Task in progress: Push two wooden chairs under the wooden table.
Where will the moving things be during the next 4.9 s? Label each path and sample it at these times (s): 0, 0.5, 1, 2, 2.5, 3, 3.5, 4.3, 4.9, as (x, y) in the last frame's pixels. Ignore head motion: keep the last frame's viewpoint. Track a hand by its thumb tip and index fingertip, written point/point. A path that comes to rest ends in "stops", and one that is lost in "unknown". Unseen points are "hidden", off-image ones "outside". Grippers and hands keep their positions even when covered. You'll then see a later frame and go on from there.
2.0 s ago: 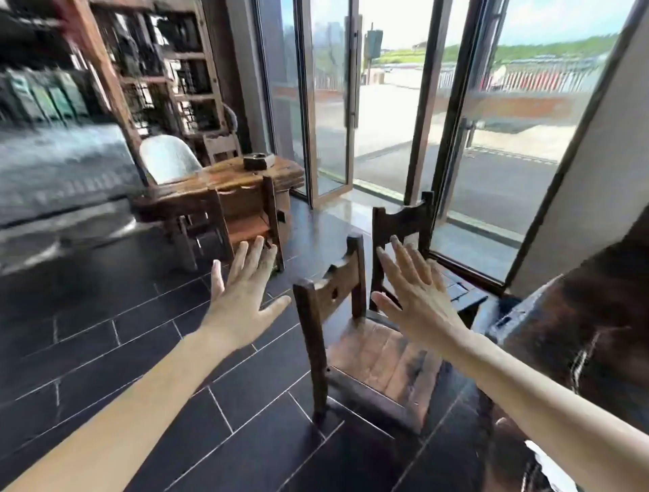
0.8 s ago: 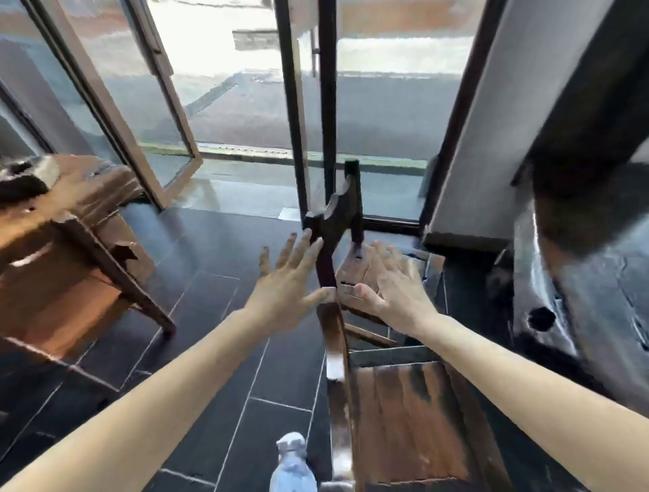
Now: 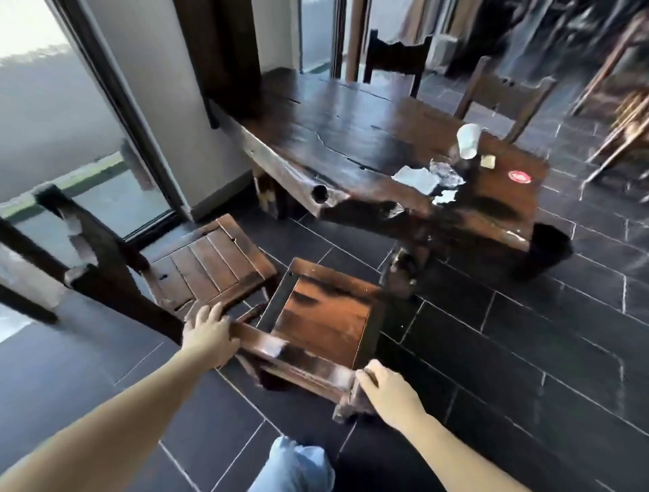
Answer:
wooden chair with dark-edged seat: (314, 335) (309, 333) (306, 329) (325, 286) (327, 287) (327, 283) (327, 270) stops
left hand: (239, 340)/(232, 315) (220, 343)/(210, 312) (214, 318)/(206, 284) (251, 256)/(246, 226) (254, 259)/(250, 233) (260, 251)/(254, 232) (261, 226)/(258, 209) (244, 213)/(252, 196) (246, 216)/(260, 197)
right hand: (359, 372)/(366, 385) (350, 380)/(369, 361) (340, 382)/(352, 361) (362, 292)/(375, 279) (377, 293)/(387, 281) (374, 287)/(381, 276) (364, 262)/(371, 256) (343, 264)/(360, 252) (339, 255)/(354, 249)

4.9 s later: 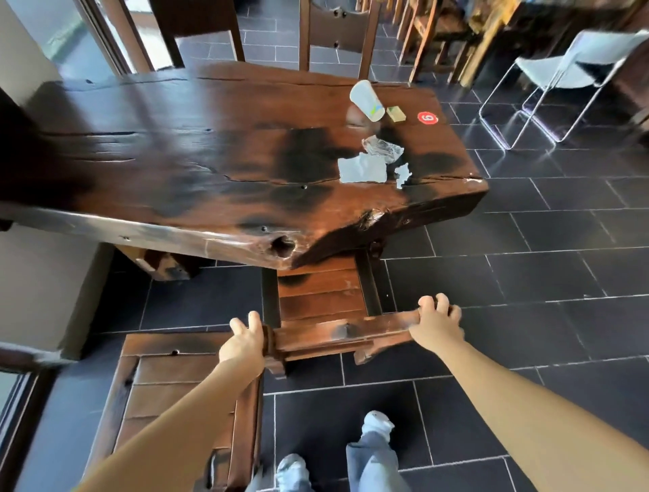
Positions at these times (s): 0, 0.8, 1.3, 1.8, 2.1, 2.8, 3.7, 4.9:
wooden chair with slatted seat: (167, 406) (167, 406) outside (131, 488) (138, 455) (142, 345) (154, 340) (171, 336)
left hand: (256, 358)/(249, 316) (232, 459)/(230, 406) outside outside outside outside outside (269, 365)/(264, 332)
right hand: (415, 324)/(418, 305) (300, 470)/(313, 424) outside outside outside (156, 431)/(160, 396) (169, 385)/(175, 355) (415, 323)/(410, 311)

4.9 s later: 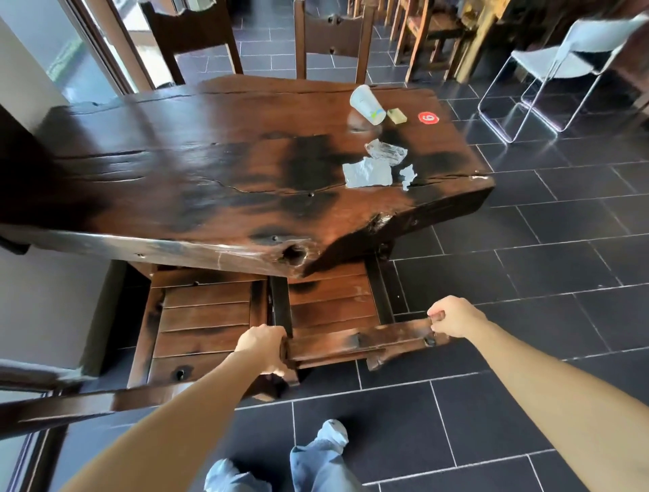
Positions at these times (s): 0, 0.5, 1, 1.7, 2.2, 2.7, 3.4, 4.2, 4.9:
wooden chair with dark-edged seat: (343, 325) (342, 348) (340, 335) stops
wooden chair with slatted seat: (193, 350) (193, 350) (193, 350) (162, 361) (159, 372) (156, 372) (137, 380) (125, 377) (176, 371)
left hand: (290, 375)/(282, 342) (282, 409)/(276, 380) (166, 367)/(170, 349) outside (10, 453)/outside (13, 445)/outside (12, 440)/(12, 424) (22, 434)/(29, 418) (325, 396)/(336, 343)
right hand: (432, 326)/(427, 313) (441, 365)/(435, 350) (368, 335)/(389, 339) (202, 416)/(200, 376) (206, 430)/(208, 393) (215, 423)/(214, 387) (213, 433)/(207, 394) (218, 414)/(212, 381) (394, 457)/(419, 414)

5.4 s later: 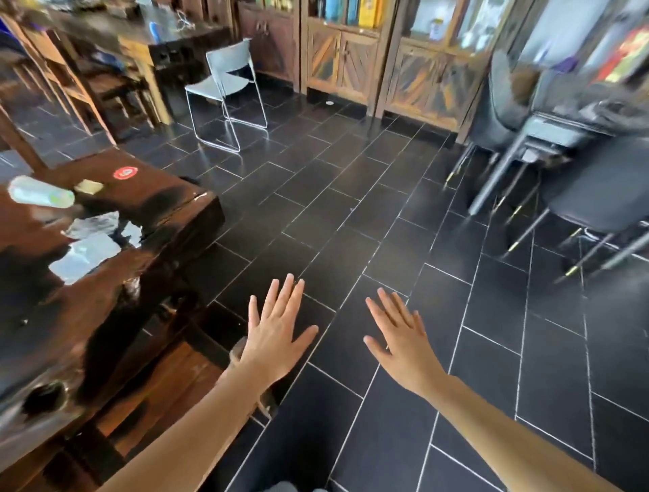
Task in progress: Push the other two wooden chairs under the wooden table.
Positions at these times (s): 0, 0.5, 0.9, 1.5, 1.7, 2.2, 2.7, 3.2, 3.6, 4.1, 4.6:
left hand: (316, 318)/(299, 272) (314, 201)/(299, 170) (297, 144)/(280, 121) (240, 82)/(222, 64) (214, 75)/(195, 59) (164, 38)/(145, 22) (113, 31)/(92, 19) (50, 44)/(24, 37) outside outside outside
right hand: (367, 332)/(370, 295) (344, 204)/(346, 177) (316, 144)/(315, 123) (261, 81)/(255, 70) (239, 75)/(229, 68) (181, 38)/(173, 31) (128, 27)/(117, 19) (63, 33)/(46, 37) outside outside outside

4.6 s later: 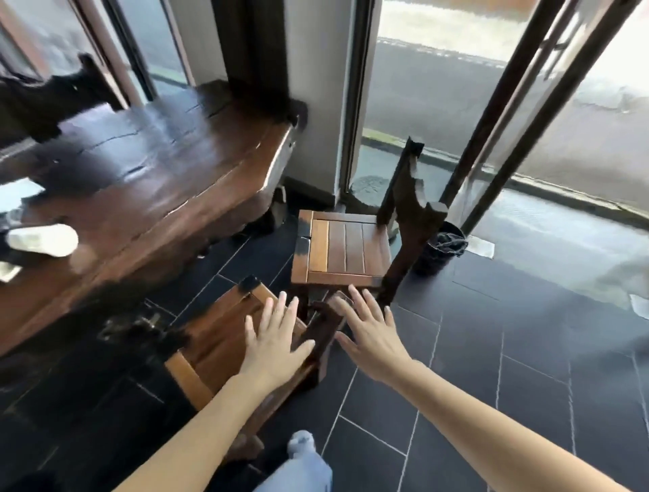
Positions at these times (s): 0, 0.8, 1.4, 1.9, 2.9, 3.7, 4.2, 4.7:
wooden chair with orange-brown seat: (248, 360) (256, 358) (253, 354) (241, 336) (248, 335) (238, 309) stops
left hand: (311, 333)/(293, 291) (248, 442)/(217, 420) (224, 462)/(210, 424) (187, 412)/(181, 377) (198, 409)/(183, 375) (215, 349)/(193, 328) (213, 339)/(196, 330) (206, 342)/(196, 334)
right hand: (338, 329)/(337, 294) (332, 321)/(321, 300) (341, 315)/(315, 301) (315, 299)/(293, 284) (325, 305)/(306, 293) (299, 261)/(289, 250) (306, 266)/(286, 245) (310, 258)/(285, 241)

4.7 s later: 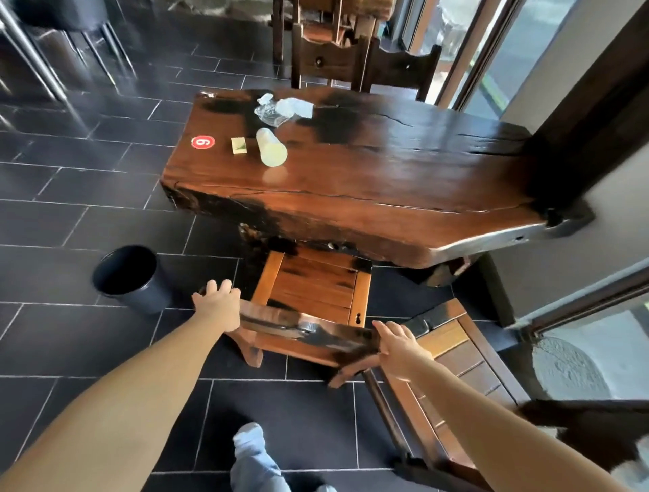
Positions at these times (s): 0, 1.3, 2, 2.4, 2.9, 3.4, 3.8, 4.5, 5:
wooden chair with one pale slat: (492, 401) (492, 401) (492, 401) (492, 401) (493, 405) (487, 401) (498, 415) (482, 374) (457, 326)
left hand: (225, 311)/(233, 297) (250, 322)/(247, 305) (267, 296)/(255, 300) (410, 304)/(405, 281) (602, 444)/(567, 414) outside/(599, 491) outside (532, 412)/(547, 415) (484, 315)/(486, 323)
right hand: (371, 359)/(374, 316) (375, 343)/(380, 320) (386, 329)/(383, 322) (484, 347)/(479, 341) outside outside outside outside (603, 333)/(613, 328)

